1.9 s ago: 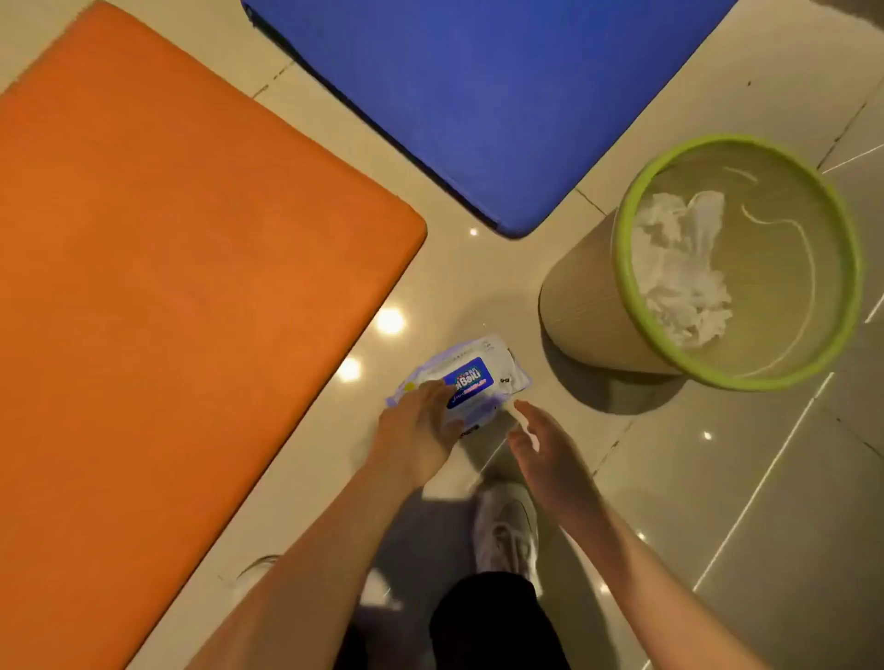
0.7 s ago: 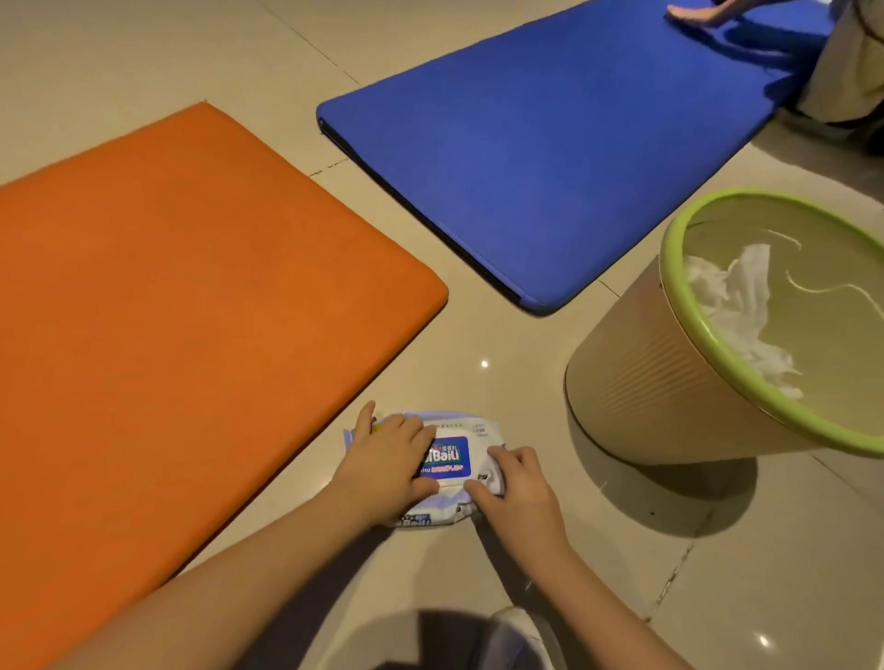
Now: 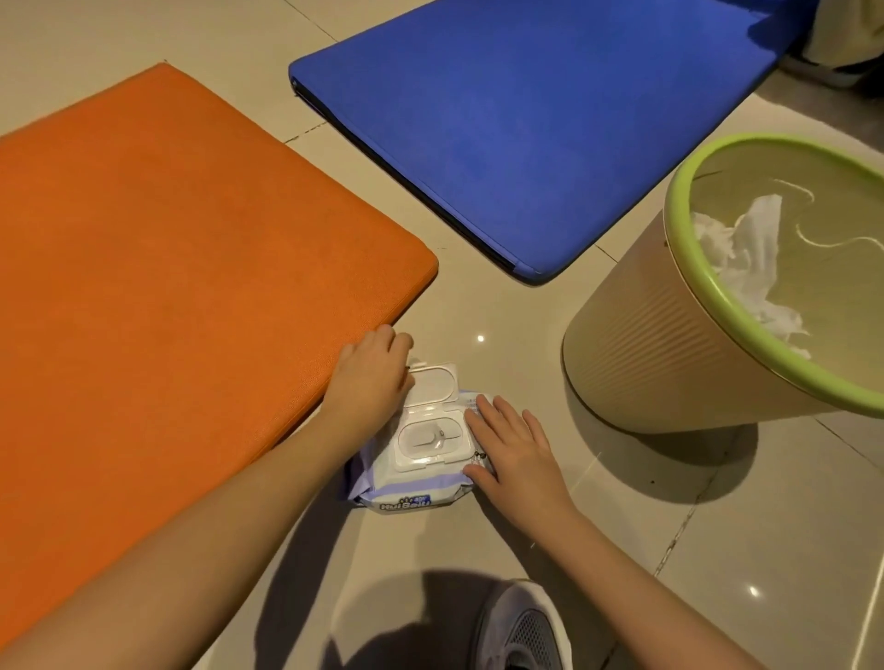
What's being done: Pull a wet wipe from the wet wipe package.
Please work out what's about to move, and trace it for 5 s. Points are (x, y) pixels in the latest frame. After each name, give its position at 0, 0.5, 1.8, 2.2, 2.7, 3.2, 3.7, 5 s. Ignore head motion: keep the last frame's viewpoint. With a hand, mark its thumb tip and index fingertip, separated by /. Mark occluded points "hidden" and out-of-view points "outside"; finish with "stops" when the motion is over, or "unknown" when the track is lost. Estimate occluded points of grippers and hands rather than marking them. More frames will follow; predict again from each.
white and purple wet wipe package: (421, 449) (438, 458) stops
white wet wipe: hidden hidden hidden (436, 447) (444, 442) (450, 436) (492, 421) (499, 433)
left hand: (406, 372)/(408, 349) (430, 443)/(455, 423) (417, 457)/(426, 430) (421, 454)/(427, 427) (425, 446)/(428, 421) (426, 445)/(428, 421) (401, 441)/(422, 428) (447, 434)/(417, 358)
right hand: (469, 472)/(471, 416) (493, 465)/(478, 422) (468, 462)/(458, 446) (472, 461)/(463, 451) (467, 439)/(465, 448) (477, 438)/(473, 443) (553, 412)/(545, 390) (528, 438)/(525, 414)

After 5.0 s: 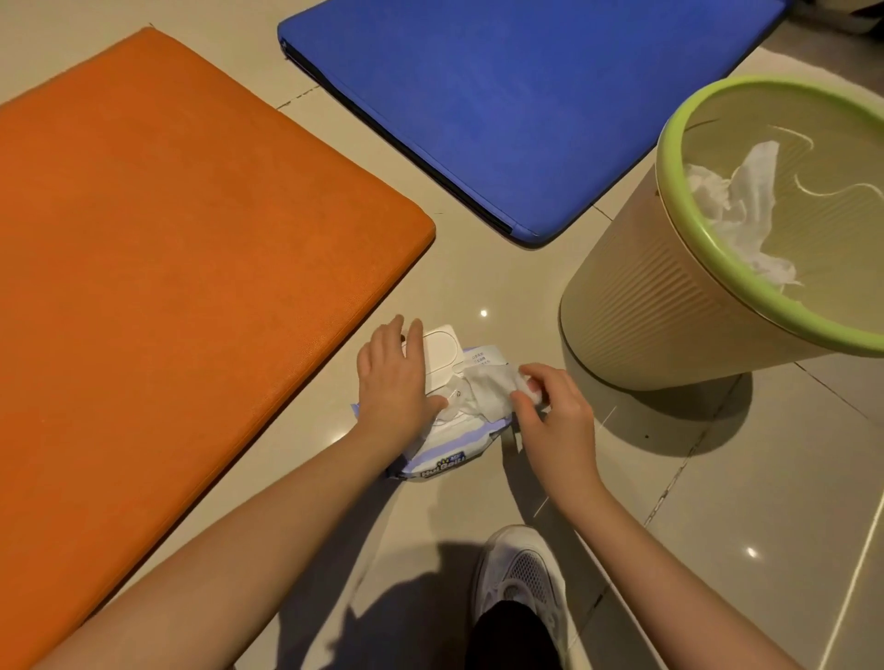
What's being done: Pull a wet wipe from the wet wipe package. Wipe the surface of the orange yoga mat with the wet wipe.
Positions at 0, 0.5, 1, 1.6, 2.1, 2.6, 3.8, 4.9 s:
white and purple wet wipe package: (442, 419) (436, 403) (437, 397) (529, 355) stops
white wet wipe: (495, 390) (531, 397) (515, 401) (371, 370) (268, 318) (212, 279) (238, 230) (189, 387)
orange yoga mat: (145, 297) (145, 297) (145, 297) (145, 297) outside outside outside outside
left hand: (446, 393)/(415, 321) (455, 450)/(443, 424) (463, 431)/(449, 414) (259, 499)/(249, 416) (224, 459)/(214, 391) (127, 407)/(138, 336) (182, 383)/(138, 307) (45, 563)/(80, 478)
right hand: (523, 394)/(520, 371) (569, 400)/(560, 388) (552, 393)/(544, 381) (399, 347)/(391, 339) (258, 349)/(261, 341) (247, 370)/(196, 319) (289, 303)/(249, 286) (160, 475)/(206, 429)

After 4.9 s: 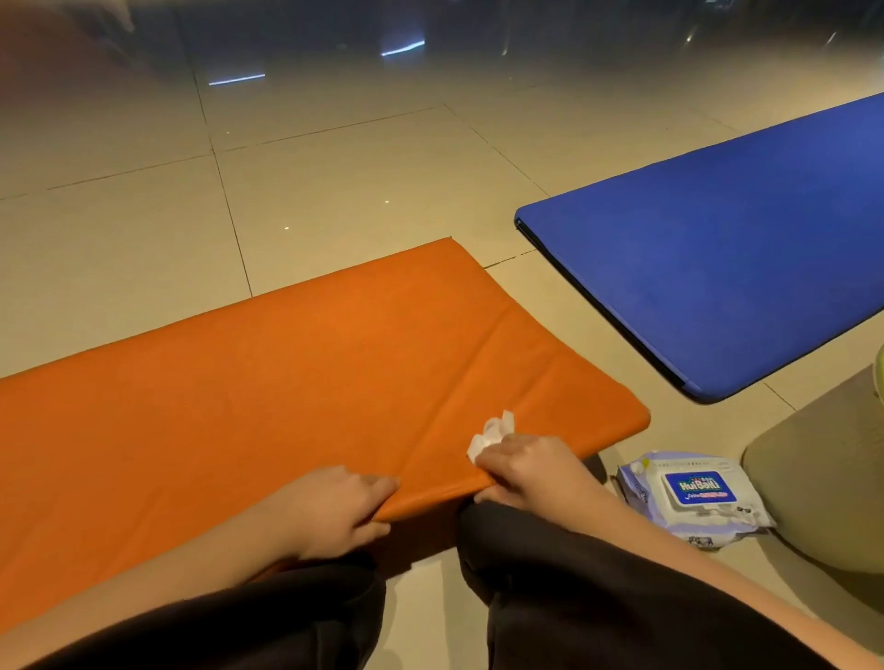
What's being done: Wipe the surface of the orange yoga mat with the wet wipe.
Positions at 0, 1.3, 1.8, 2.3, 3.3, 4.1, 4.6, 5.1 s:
white wet wipe: (492, 437) (527, 439) (531, 455) (523, 433) (547, 425) (540, 437) (554, 449) (590, 427)
orange yoga mat: (242, 428) (276, 428) (286, 423) stops
left hand: (394, 518)/(403, 474) (441, 482)/(444, 442) (440, 480)/(443, 441) (440, 482)/(442, 442) (443, 479)/(444, 440) (462, 474)/(461, 437) stops
right hand: (471, 486)/(487, 467) (511, 462)/(506, 461) (505, 485)/(499, 447) (506, 447)/(517, 413) (525, 451)/(540, 415) (540, 458)/(539, 444) (562, 466)/(559, 461) (595, 426)/(598, 430)

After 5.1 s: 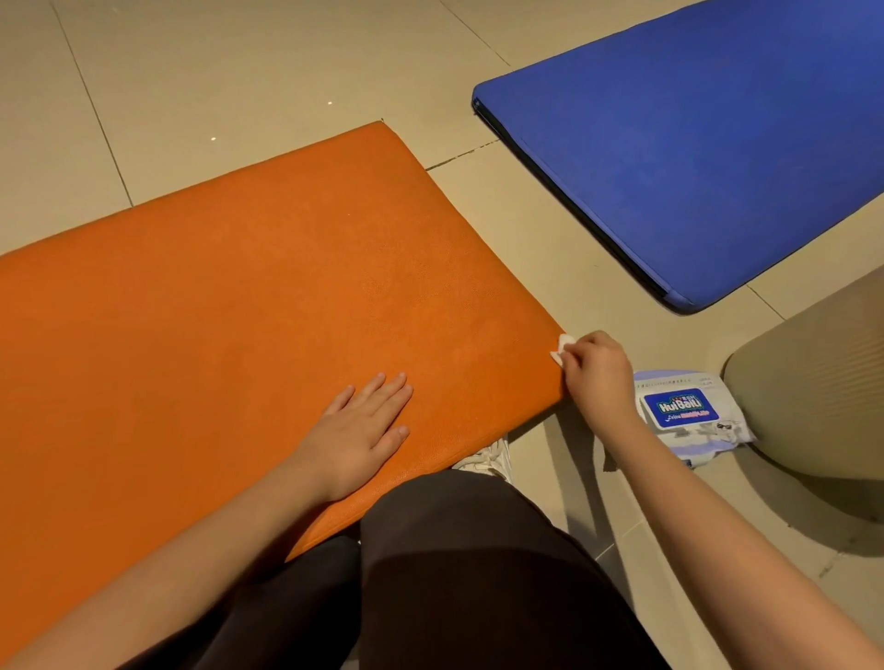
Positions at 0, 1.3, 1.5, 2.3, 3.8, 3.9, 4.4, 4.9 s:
white wet wipe: (564, 351) (525, 317) (527, 318) (508, 313) (510, 292) (508, 291) (464, 302) (487, 296)
left hand: (407, 430)/(413, 376) (414, 395)/(421, 354) (414, 395)/(420, 355) (414, 397)/(419, 356) (401, 363)/(401, 327) (402, 366)/(397, 329) (389, 359)/(395, 330) (388, 359)/(395, 331)
right hand: (569, 351)/(572, 354) (527, 325)/(523, 324) (532, 332)/(529, 329) (517, 327)/(512, 327) (526, 303)/(521, 304) (521, 307)/(510, 308) (479, 316)/(471, 313) (498, 304)/(494, 303)

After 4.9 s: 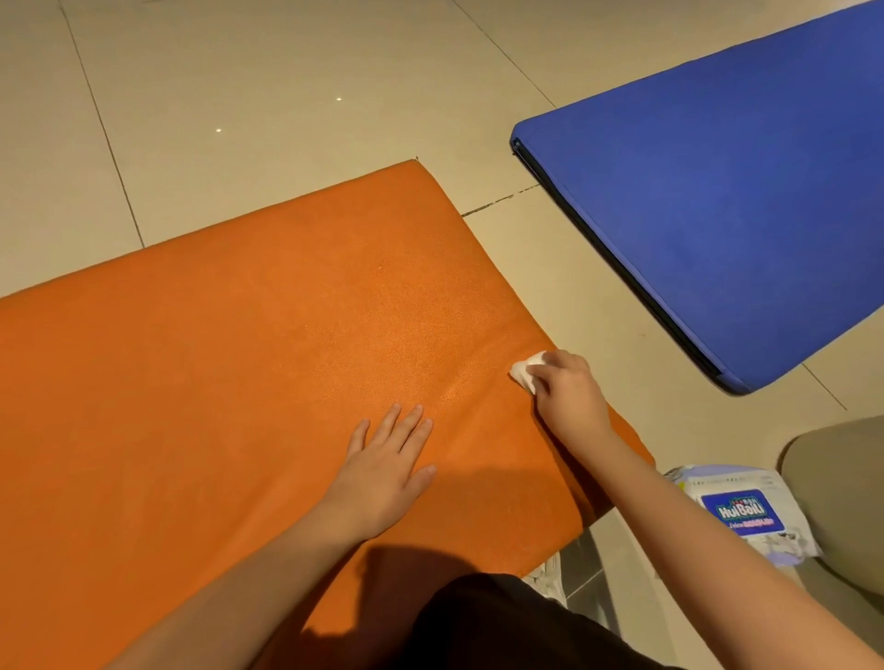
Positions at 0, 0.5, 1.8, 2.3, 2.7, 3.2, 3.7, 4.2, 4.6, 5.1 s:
white wet wipe: (529, 370) (519, 377) (515, 339) (477, 342) (473, 336) (493, 297) (478, 292) (471, 271) (473, 282) (459, 259)
left hand: (435, 468)/(431, 410) (436, 468)/(432, 409) (424, 436)/(418, 384) (411, 448)/(409, 409) (406, 407)/(406, 359) (398, 387)/(395, 344) (395, 393)/(396, 356) (379, 330)/(371, 290) (382, 339)/(370, 309) (361, 305)/(350, 279)
right hand: (542, 382)/(536, 378) (498, 402)/(519, 359) (487, 359)/(511, 324) (453, 386)/(464, 334) (452, 372)/(464, 327) (472, 315)/(498, 281) (445, 314)/(473, 280) (453, 290)/(475, 256) (452, 309)/(470, 271) (447, 284)/(460, 247)

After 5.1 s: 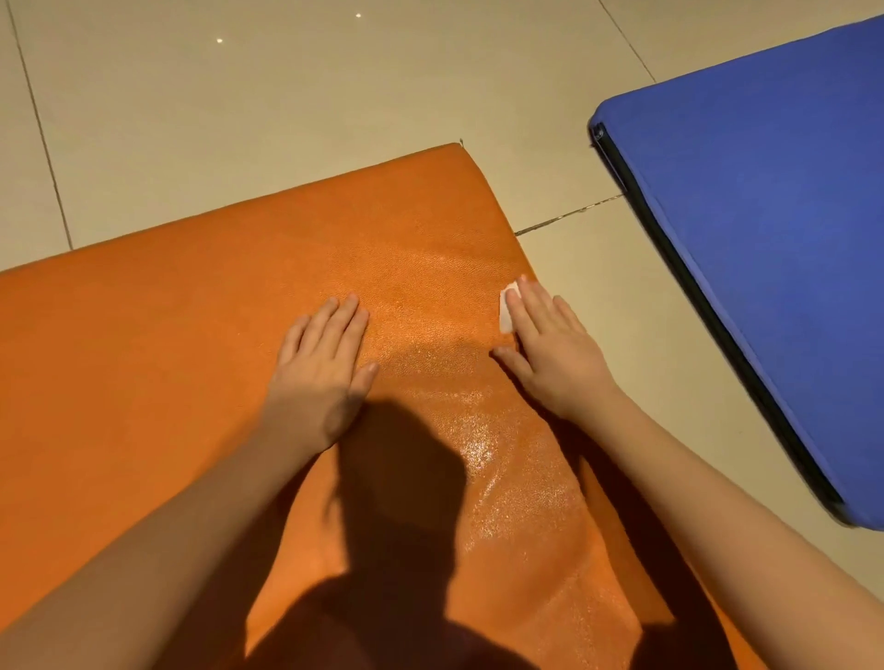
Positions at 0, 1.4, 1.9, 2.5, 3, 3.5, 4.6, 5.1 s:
white wet wipe: (512, 305) (461, 267) (470, 206) (443, 211) (451, 161) (377, 174) (351, 208) (385, 213)
left hand: (371, 359)/(359, 314) (363, 337)/(346, 297) (334, 320)/(317, 277) (335, 315)/(321, 275) (329, 320)/(320, 276) (330, 325)/(325, 278) (283, 326)/(263, 285) (285, 326)/(262, 284)
right hand: (494, 342)/(514, 285) (444, 305)/(459, 243) (435, 238)/(471, 194) (422, 253)/(445, 193) (417, 189)/(456, 148) (361, 220)/(379, 161) (342, 257)/(350, 193) (350, 272)/(377, 204)

